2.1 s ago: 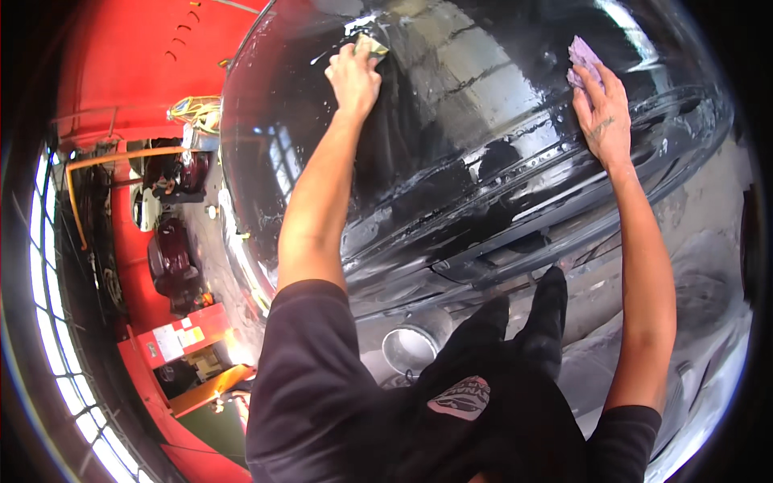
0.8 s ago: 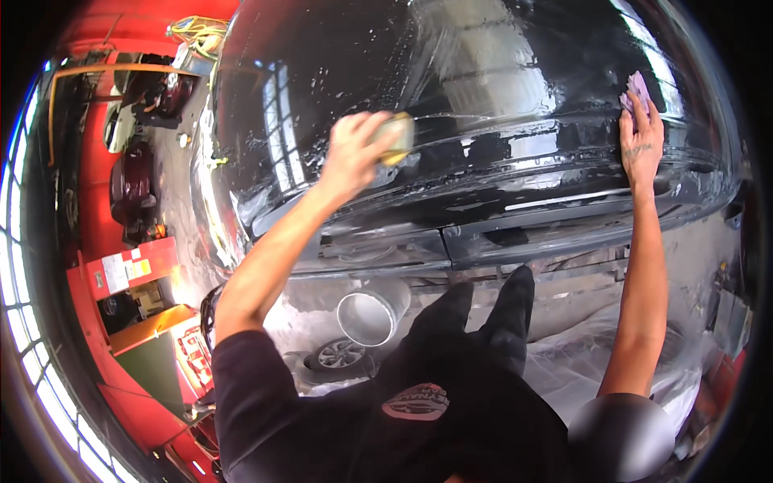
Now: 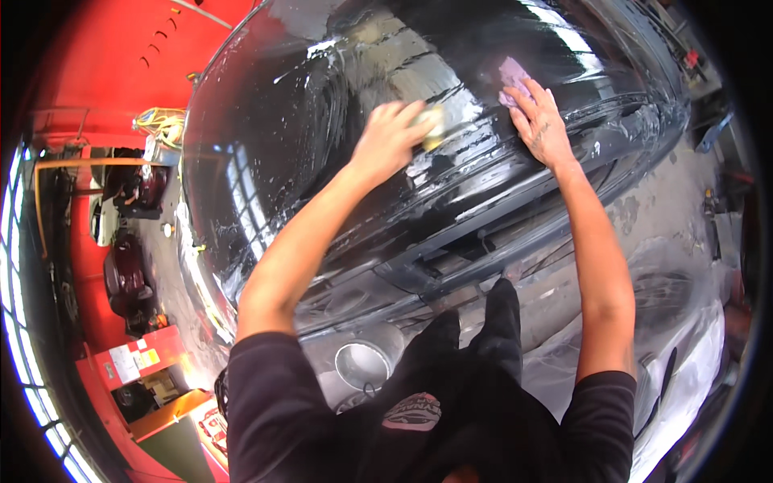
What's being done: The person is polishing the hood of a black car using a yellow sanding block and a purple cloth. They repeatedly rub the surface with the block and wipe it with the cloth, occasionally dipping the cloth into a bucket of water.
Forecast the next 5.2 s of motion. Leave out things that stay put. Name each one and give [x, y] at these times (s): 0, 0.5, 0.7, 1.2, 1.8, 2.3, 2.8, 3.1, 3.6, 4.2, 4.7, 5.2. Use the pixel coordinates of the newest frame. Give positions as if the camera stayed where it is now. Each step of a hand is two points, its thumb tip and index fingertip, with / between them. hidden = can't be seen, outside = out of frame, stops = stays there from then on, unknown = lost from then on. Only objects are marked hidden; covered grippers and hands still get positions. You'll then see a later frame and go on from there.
yellow sanding block: [430, 127] [497, 92] [376, 165] [361, 179] [340, 148] [357, 150] [349, 140] [333, 51] [324, 42] [334, 77] [345, 60] [346, 48]
purple cloth: [515, 82] [542, 83] [545, 86] [541, 84] [546, 83] [550, 86] [546, 87] [536, 85] [536, 87] [543, 90] [538, 88] [535, 88]
left hand: [399, 147]/[425, 123] [473, 108]/[493, 89] [372, 171]/[386, 143] [354, 184]/[361, 153] [336, 157]/[335, 126] [351, 159]/[355, 128] [346, 149]/[345, 121] [331, 72]/[325, 53] [322, 58]/[316, 47] [332, 95]/[329, 72] [342, 77]/[338, 54] [345, 67]/[340, 47]
right hand: [516, 107]/[510, 86] [536, 109]/[536, 87] [540, 114]/[540, 90] [528, 105]/[534, 85] [538, 106]/[542, 88] [544, 108]/[547, 92] [541, 106]/[542, 86] [531, 107]/[530, 89] [530, 110]/[531, 93] [536, 114]/[537, 95] [531, 112]/[533, 93] [528, 111]/[529, 92]

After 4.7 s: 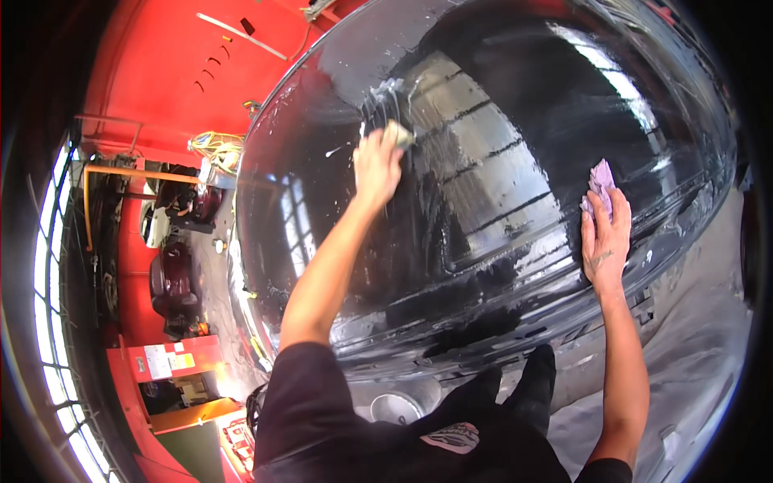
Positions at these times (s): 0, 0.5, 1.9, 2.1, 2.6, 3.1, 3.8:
yellow sanding block: [399, 136] [399, 123] [428, 151] [443, 178] [427, 140] [414, 114] [427, 217]
purple cloth: [599, 188] [596, 189] [592, 184] [600, 185] [599, 187] [599, 189] [545, 101]
left hand: [395, 156]/[392, 130] [398, 145]/[393, 122] [416, 169]/[420, 142] [435, 200]/[439, 171] [422, 164]/[421, 138] [410, 136]/[405, 113] [419, 225]/[421, 194]
right hand: [588, 216]/[593, 194] [586, 215]/[589, 193] [580, 207]/[585, 186] [588, 208]/[594, 188] [586, 211]/[591, 190] [585, 216]/[591, 194] [536, 127]/[538, 103]

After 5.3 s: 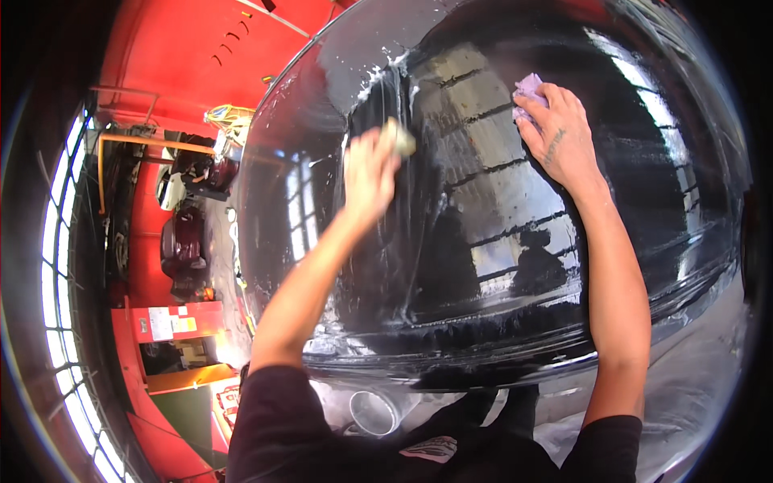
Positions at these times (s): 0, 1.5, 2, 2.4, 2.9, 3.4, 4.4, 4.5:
yellow sanding block: [399, 140] [423, 64] [406, 68] [397, 168] [402, 189] [412, 226] [449, 198] [432, 225]
purple cloth: [529, 98] [514, 96] [502, 97] [512, 97] [518, 97] [517, 97] [530, 93] [519, 94]
left hand: [393, 163]/[392, 134] [415, 88]/[413, 62] [406, 91]/[401, 69] [385, 176]/[391, 146] [393, 193]/[400, 164] [403, 228]/[410, 194] [436, 200]/[444, 165] [421, 222]/[432, 187]
right hand: [526, 121]/[524, 100] [501, 124]/[498, 104] [499, 123]/[497, 103] [499, 124]/[500, 109] [508, 126]/[508, 107] [512, 120]/[513, 103] [518, 118]/[518, 98] [512, 120]/[512, 100]

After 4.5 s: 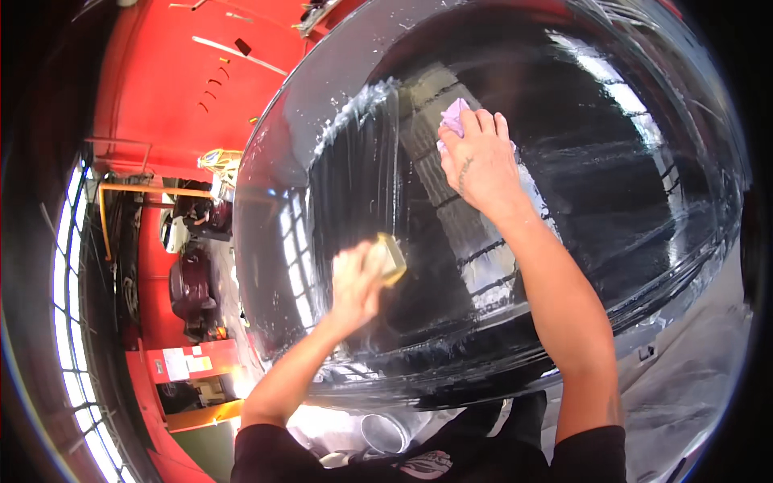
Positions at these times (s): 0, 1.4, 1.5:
yellow sanding block: [388, 260] [345, 148] [348, 172]
left hand: [378, 257]/[383, 225] [339, 171]/[332, 148] [349, 191]/[342, 165]

